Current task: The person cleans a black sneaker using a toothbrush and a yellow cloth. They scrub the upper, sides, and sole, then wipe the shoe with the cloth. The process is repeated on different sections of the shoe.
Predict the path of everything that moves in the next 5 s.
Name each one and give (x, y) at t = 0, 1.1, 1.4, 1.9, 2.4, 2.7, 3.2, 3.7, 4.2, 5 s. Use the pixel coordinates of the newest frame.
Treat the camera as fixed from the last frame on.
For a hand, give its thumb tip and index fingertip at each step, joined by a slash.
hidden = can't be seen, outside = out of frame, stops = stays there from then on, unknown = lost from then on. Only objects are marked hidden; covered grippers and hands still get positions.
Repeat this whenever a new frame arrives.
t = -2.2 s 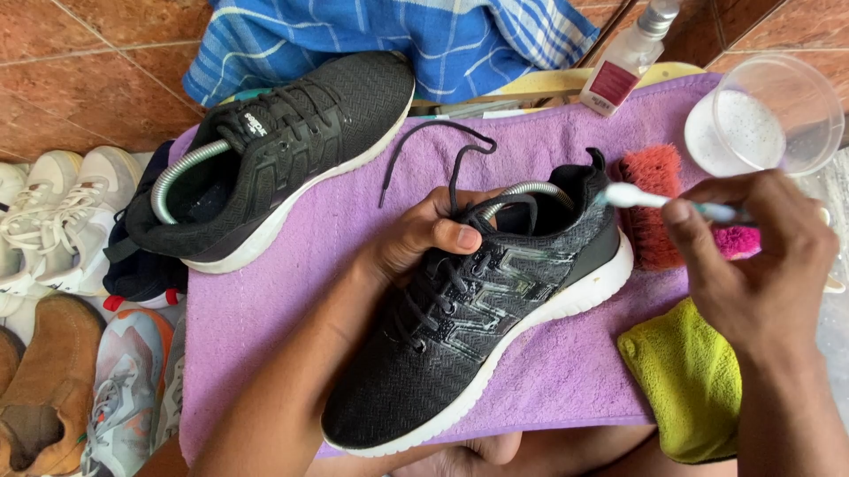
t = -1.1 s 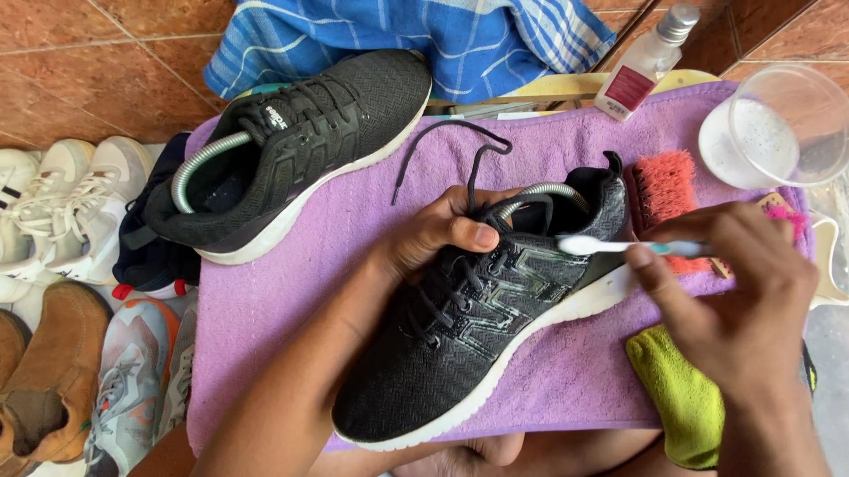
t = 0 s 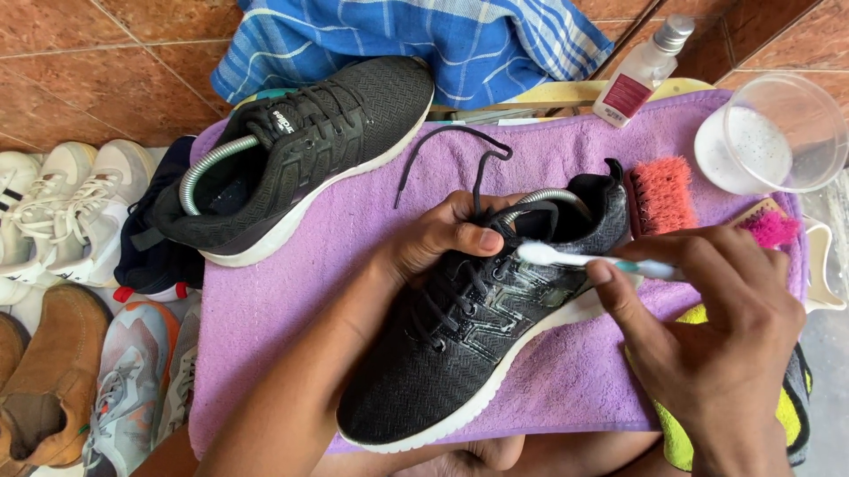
white and teal toothbrush: (617, 265) (545, 325) (550, 337) (600, 312) (566, 355) (561, 366) (635, 327) (629, 312) (608, 315) (652, 298)
right hand: (597, 262)/(622, 261) (519, 337)/(540, 313) (525, 353)/(541, 329) (580, 313)/(606, 301) (546, 367)/(563, 341) (536, 373)/(552, 355) (615, 316)/(638, 318) (612, 318)/(643, 301) (587, 325)/(606, 307) (631, 298)/(653, 287)

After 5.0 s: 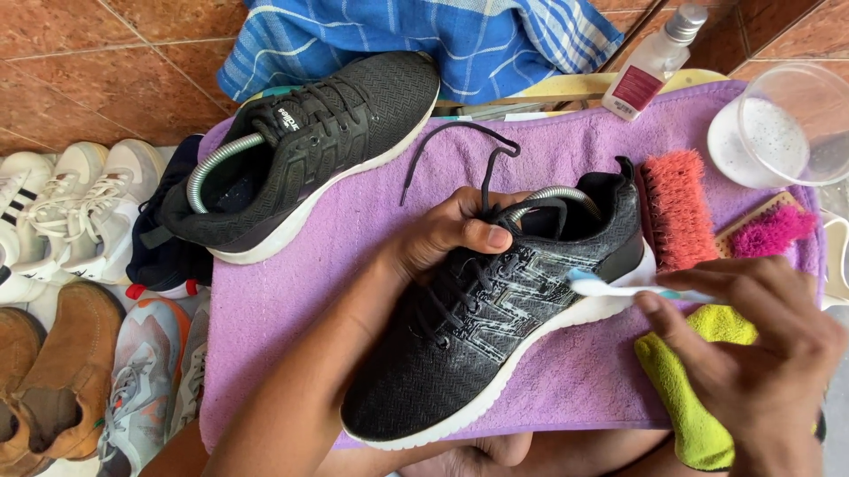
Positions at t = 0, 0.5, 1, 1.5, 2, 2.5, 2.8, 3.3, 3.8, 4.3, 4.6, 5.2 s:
white and teal toothbrush: (663, 293) (649, 281) (604, 306) (603, 306) (612, 312) (614, 323) (570, 311) (578, 340) (551, 328) (607, 354) (596, 342) (600, 325)
yellow and grey cloth: (703, 387) (703, 387) (703, 387) (703, 387) (703, 387) (703, 387) (703, 387) (703, 387) (703, 387) (703, 387) (703, 387) (724, 384)
left hand: (502, 243)/(558, 217) (505, 243)/(563, 215) (504, 243)/(563, 215) (505, 242)/(564, 212) (505, 242)/(563, 213) (507, 243)/(564, 213) (505, 243)/(564, 216) (508, 241)/(564, 218) (509, 242)/(562, 222) (507, 242)/(553, 223) (499, 231)/(520, 227) (494, 225)/(515, 225)
right hand: (641, 293)/(664, 282) (626, 283)/(651, 271) (578, 313)/(600, 303) (585, 316)/(603, 301) (597, 323)/(604, 306) (595, 337)/(614, 318) (545, 325)/(571, 309) (563, 357)/(576, 334) (531, 338)/(556, 325) (592, 372)/(612, 349) (609, 350)/(589, 339) (688, 375)/(782, 360)

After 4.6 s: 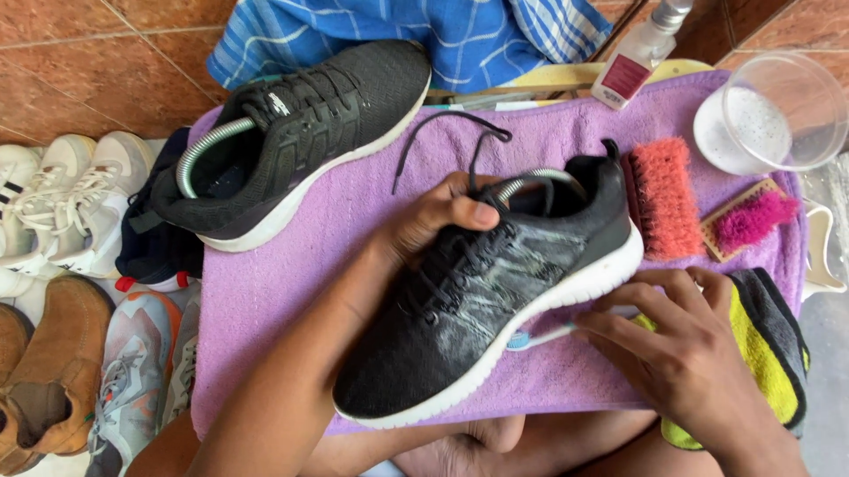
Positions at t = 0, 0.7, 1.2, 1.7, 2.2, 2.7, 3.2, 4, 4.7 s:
black sneaker with white sole: (488, 288) (488, 279) (487, 282) (467, 288) (490, 280) (454, 293) (491, 279) (484, 278) (483, 289)
white and teal toothbrush: (584, 323) (606, 290) stops
yellow and grey cloth: (749, 355) (710, 368) (737, 386) (517, 292) (442, 396) (522, 267) (496, 388) (513, 347) (594, 274)
left hand: (488, 215)/(509, 212) (483, 210)/(504, 210) (485, 214)/(517, 205) (491, 206)/(530, 194) (494, 206)/(545, 177) (492, 203)/(529, 187) (500, 209)/(557, 157) (498, 200)/(553, 175) (501, 209)/(564, 180)
right hand: (597, 332)/(578, 322) (675, 359)/(765, 343) (708, 390)/(745, 360) (519, 306)/(512, 237) (471, 448)/(415, 454) (482, 322)/(488, 228) (502, 417)/(450, 404) (533, 388)/(535, 322) (590, 291)/(547, 249)

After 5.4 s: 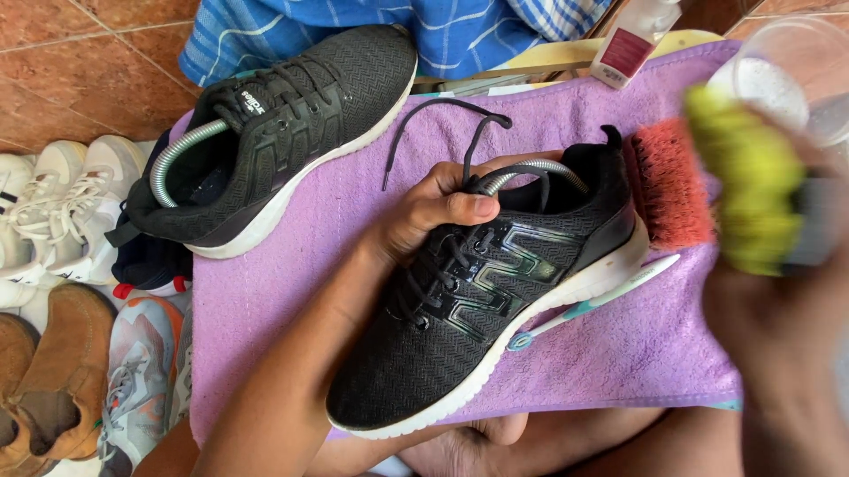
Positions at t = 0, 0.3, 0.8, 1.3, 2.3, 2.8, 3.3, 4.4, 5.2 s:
black sneaker with white sole: (486, 285) (472, 290) (480, 290) (484, 290) (485, 246) (495, 240) (513, 234) (550, 259) (516, 244)
white and teal toothbrush: (590, 303) (590, 303) (590, 303) (590, 303) (575, 315) (684, 339) (756, 362) (776, 201) (687, 217)
yellow and grey cloth: (756, 179) (617, 243) (664, 418) (726, 347) (741, 346) stops
left hand: (493, 210)/(556, 166) (491, 212)/(550, 184) (485, 204)/(504, 200) (486, 203)/(503, 201) (476, 184)/(494, 183) (468, 184)/(505, 160) (486, 183)/(508, 163) (422, 260)/(473, 159) (443, 225)/(519, 147)
right hand: (677, 211)/(692, 136) (581, 280)/(586, 197) (664, 410)/(639, 371) (713, 298)/(819, 254) (581, 316)/(572, 293) (664, 316)/(657, 290) (761, 361)/(733, 341) (764, 159)/(742, 159) (679, 220)/(650, 227)

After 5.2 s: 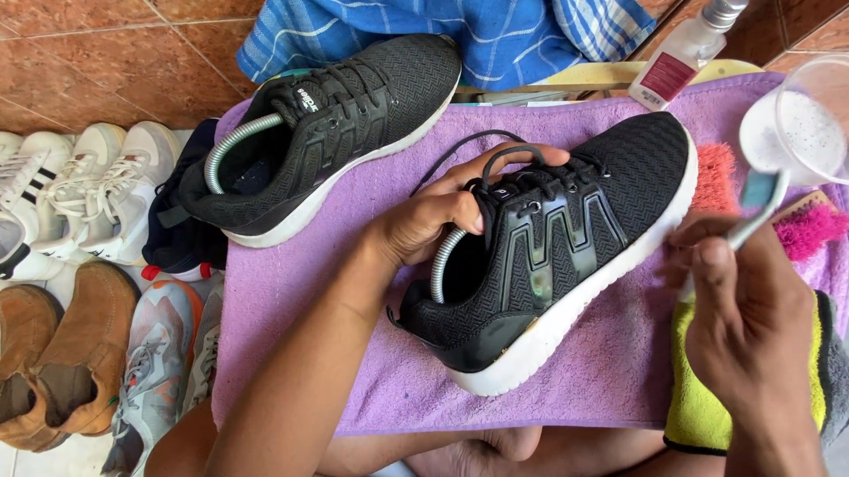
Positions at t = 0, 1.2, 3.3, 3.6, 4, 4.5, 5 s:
white and teal toothbrush: (734, 238) (607, 343) hidden (796, 253) (594, 340) (584, 338) (605, 335)
left hand: (482, 231)/(558, 161) (493, 242)/(561, 193) (483, 216)/(568, 155) (494, 212)/(567, 147) (504, 212)/(564, 140) (504, 211)/(560, 146) (504, 209)/(558, 151)
right hand: (714, 244)/(682, 249) (557, 367)/(590, 341) unknown

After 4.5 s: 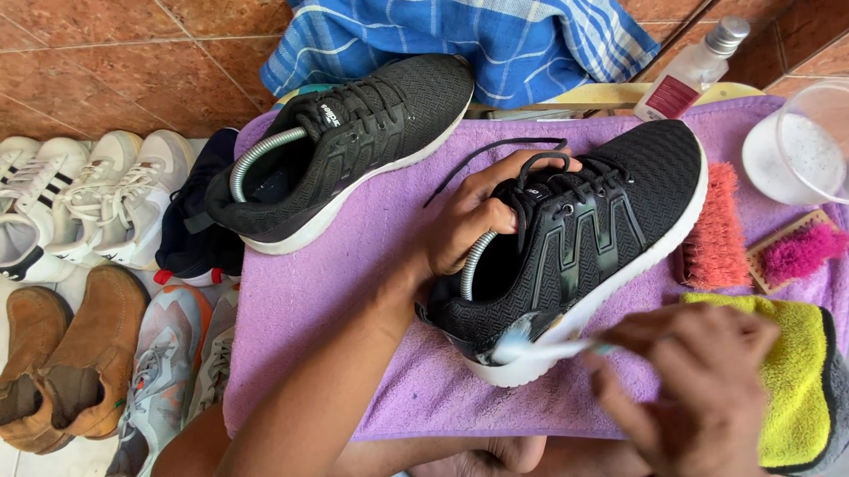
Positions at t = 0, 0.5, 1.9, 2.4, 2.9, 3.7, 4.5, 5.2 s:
white and teal toothbrush: (594, 347) (614, 345) (605, 383) (569, 352) (603, 344) (611, 333) (566, 359) (648, 336)
left hand: (516, 222)/(571, 161) (518, 221)/(570, 166) (522, 232)/(576, 165) stops
right hand: (581, 360)/(600, 345) (603, 352)/(618, 350) (588, 394)/(594, 380) (551, 366)/(565, 349) (583, 355)/(588, 344) (597, 346)/(611, 327) (546, 379)/(559, 353) (626, 345)/(632, 336)

